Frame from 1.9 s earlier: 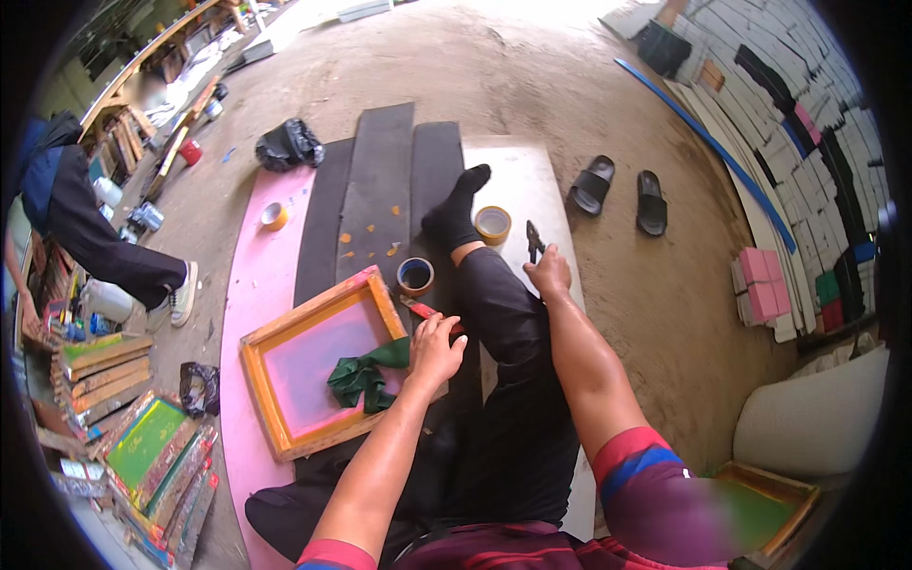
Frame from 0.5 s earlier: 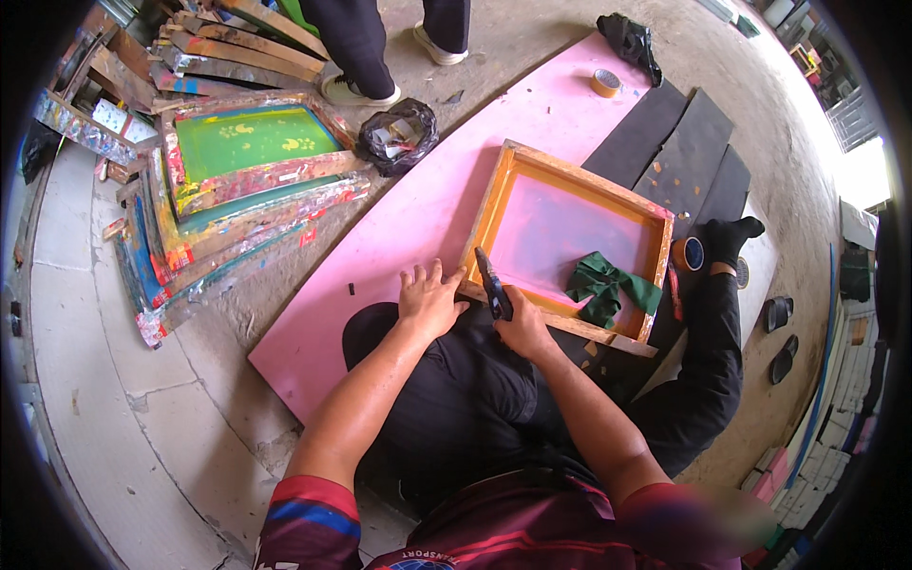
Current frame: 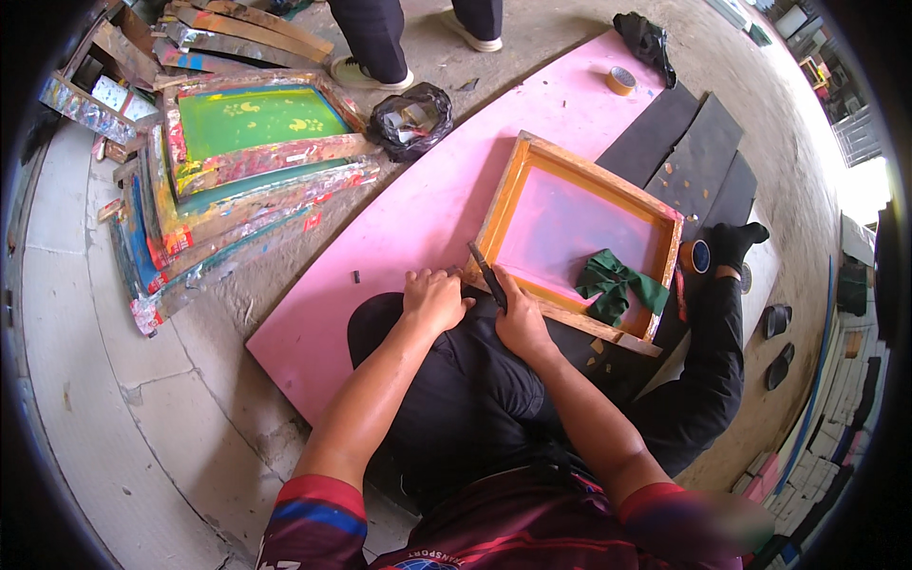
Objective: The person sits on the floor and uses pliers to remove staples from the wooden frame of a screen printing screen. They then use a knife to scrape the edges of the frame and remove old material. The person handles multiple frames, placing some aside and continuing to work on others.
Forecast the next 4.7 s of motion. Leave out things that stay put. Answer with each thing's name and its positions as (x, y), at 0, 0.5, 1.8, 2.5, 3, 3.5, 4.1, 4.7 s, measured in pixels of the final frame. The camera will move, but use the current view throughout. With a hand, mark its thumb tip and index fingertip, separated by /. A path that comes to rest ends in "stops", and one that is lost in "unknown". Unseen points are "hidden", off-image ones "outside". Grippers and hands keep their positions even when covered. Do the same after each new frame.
pliers with dark blue handles: (489, 276) (484, 268) (597, 273) (730, 270) (732, 313) stops
dark green cloth: (617, 285) (617, 285) (617, 285) (617, 285) (615, 289) (709, 287) (725, 262) (709, 269)
left hand: (469, 302)/(453, 277) (469, 305)/(451, 291) (463, 297)/(462, 255) (465, 274)/(461, 244) (575, 279)/(583, 250) (673, 264)/(678, 249) (607, 258)/(602, 248) (466, 232)/(450, 212)
right hand: (504, 311)/(499, 265) (505, 305)/(487, 257) (592, 304)/(600, 262) (712, 273)/(727, 269) (716, 315)/(727, 327) (692, 299)/(711, 252) (721, 256)/(718, 262) (623, 295)/(639, 292)

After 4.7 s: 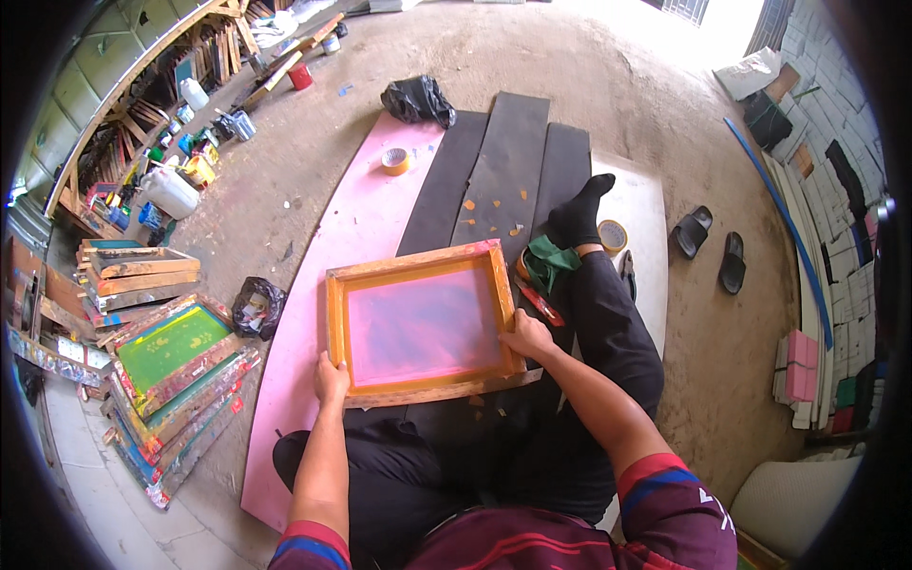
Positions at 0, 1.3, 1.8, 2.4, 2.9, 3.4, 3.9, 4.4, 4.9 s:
wooden frame with pink screen: (423, 325) (497, 289) (808, 330) (815, 495) (777, 545) (756, 561) (758, 563) (758, 567) (751, 564)
left hand: (344, 362)/(327, 353) (533, 405)/(498, 357) (755, 476)/(762, 402) (747, 542)/(774, 515) (723, 565)/(750, 543) outside/(739, 550) (713, 569)/(739, 551) outside/(739, 554) (712, 543)/(744, 517)
right hand: (498, 337)/(519, 323) (526, 393)/(550, 343) (629, 406)/(667, 379) (713, 497)/(740, 504) (710, 535)/(723, 528) (703, 537)/(708, 538) (708, 536)/(708, 549) (694, 525)/(699, 547) (710, 512)/(726, 535)

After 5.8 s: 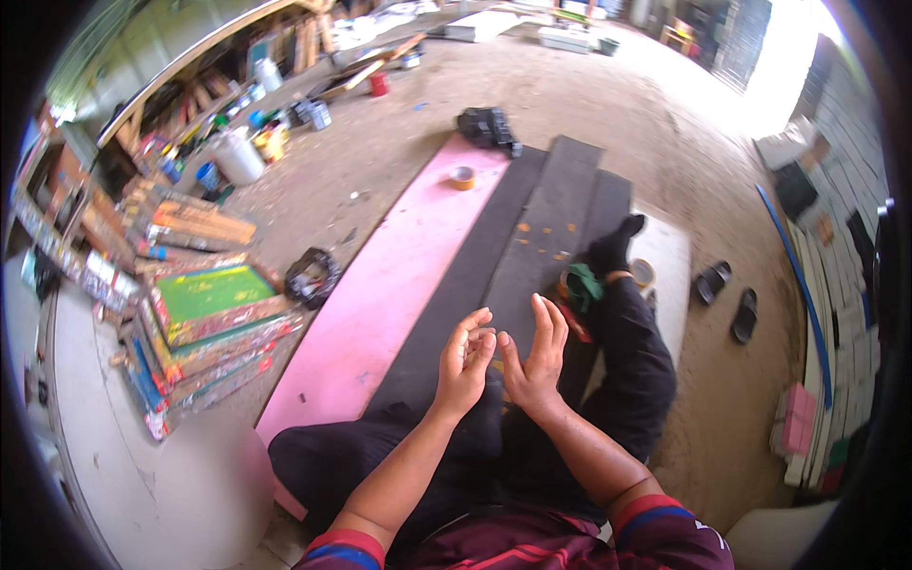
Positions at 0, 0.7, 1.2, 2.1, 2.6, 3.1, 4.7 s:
paint-stained frame with green patterned screen: (214, 294) (214, 294) (209, 294) (192, 251) (213, 261) (418, 277) (443, 314)
left hand: (491, 336)/(485, 310) (245, 331)/(237, 335) (239, 335)/(234, 334) (224, 339)/(225, 305) (154, 335)/(169, 291) (351, 323)/(349, 296) (444, 399)/(433, 384)
right hand: (507, 335)/(539, 297) (275, 332)/(270, 313) (228, 340)/(226, 317) (230, 291)/(234, 271) (258, 329)/(264, 279) (439, 357)/(436, 322) (561, 284)/(568, 270)

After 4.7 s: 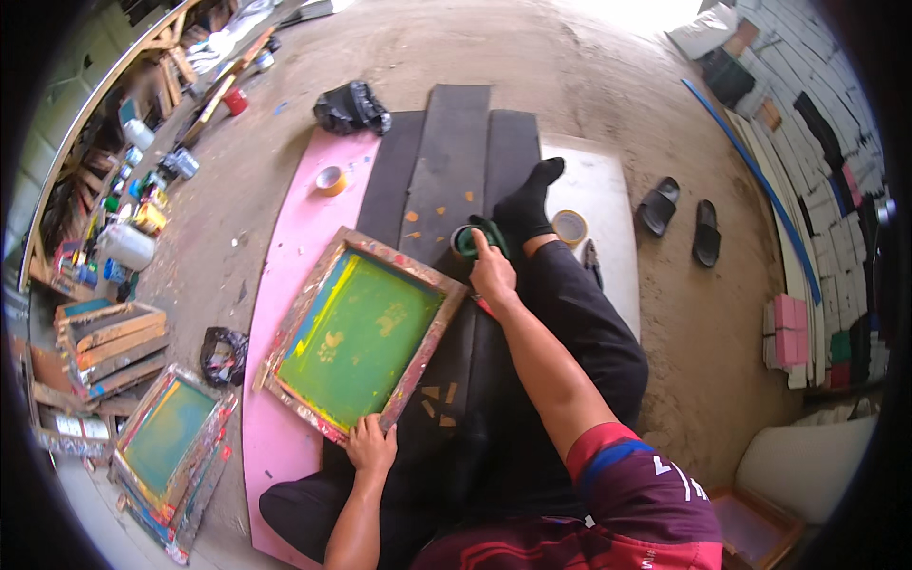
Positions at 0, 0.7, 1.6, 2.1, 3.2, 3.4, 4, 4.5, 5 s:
pliers with dark blue handles: (591, 262) (591, 262) (593, 263) (444, 244) (296, 399) (305, 400) (289, 404) (301, 403) (292, 410)
small red-handled screwdriver: hidden (550, 270) (599, 271) (473, 261) (424, 303) (421, 305) (414, 335) (424, 330) (426, 315)
left hand: (394, 427)/(377, 417) (536, 241)/(522, 225) (538, 237)/(527, 235) (437, 235)/(460, 241) (318, 394)/(313, 407) (325, 394)/(322, 406) (309, 396)/(304, 401) (321, 395)/(316, 394) (313, 402)/(302, 412)
right hand: (478, 263)/(481, 244) (547, 284)/(561, 281) (581, 273)/(593, 283) (456, 276)/(462, 266) (419, 323)/(425, 302) (417, 322)/(425, 305) (408, 372)/(416, 329) (418, 360)/(425, 326) (425, 331)/(427, 309)

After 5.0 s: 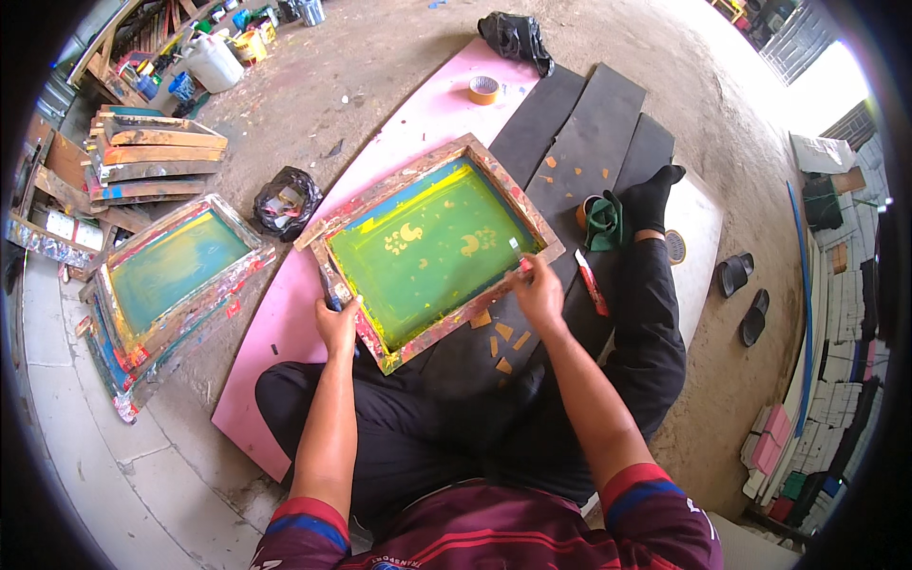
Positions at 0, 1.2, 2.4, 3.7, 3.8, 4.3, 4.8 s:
pliers with dark blue handles: (332, 296) (338, 233) (368, 290) (351, 222) (366, 207) (380, 277) (382, 273)
paint-stained frame with green patterned screen: (432, 251) (436, 242) (444, 238) (455, 238) stops
small red-handled screwdriver: (522, 261) (553, 269) (518, 308) (464, 338) (452, 342) (520, 273) (533, 268)
left hand: (356, 297)/(338, 303) (346, 250)/(329, 243) (385, 295)/(370, 306) (373, 218)/(360, 220) (382, 217)/(366, 214) (395, 290)/(375, 286) (390, 289)/(374, 279)
right hand: (514, 275)/(524, 255) (535, 282)/(558, 269) (537, 309)/(523, 286) (480, 335)/(482, 316) (461, 339)/(468, 321) (507, 279)/(530, 251) (535, 276)/(548, 272)

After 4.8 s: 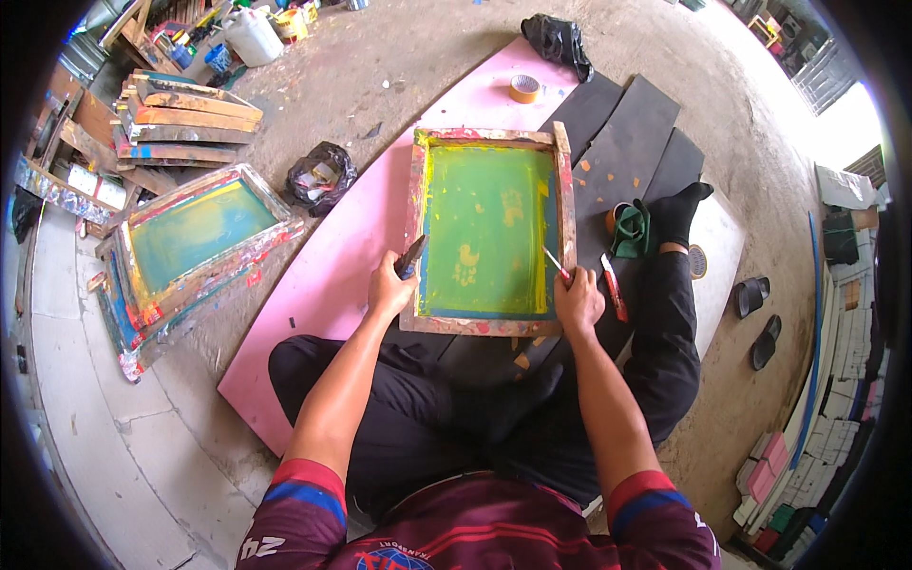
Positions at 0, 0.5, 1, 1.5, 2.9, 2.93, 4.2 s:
pliers with dark blue handles: (409, 258) (422, 249) (417, 259) (381, 268) (388, 280) stops
paint-stained frame with green patterned screen: (489, 231) (506, 246) (505, 256) (491, 257) stops
small red-handled screwdriver: (559, 268) (562, 295) (558, 297) (505, 297) (417, 317) stops
left hand: (415, 275)/(401, 264) (425, 269)/(410, 252) (416, 277)/(401, 263) (390, 291)/(379, 283) (384, 301)/(385, 297) (384, 302)/(385, 298) (392, 300)/(393, 295)
right hand: (560, 276)/(573, 273) (557, 303)/(580, 305) (551, 310)/(571, 313) (499, 316)/(512, 304) (425, 339)/(422, 317) (424, 339)/(423, 317) (424, 343)/(424, 326)

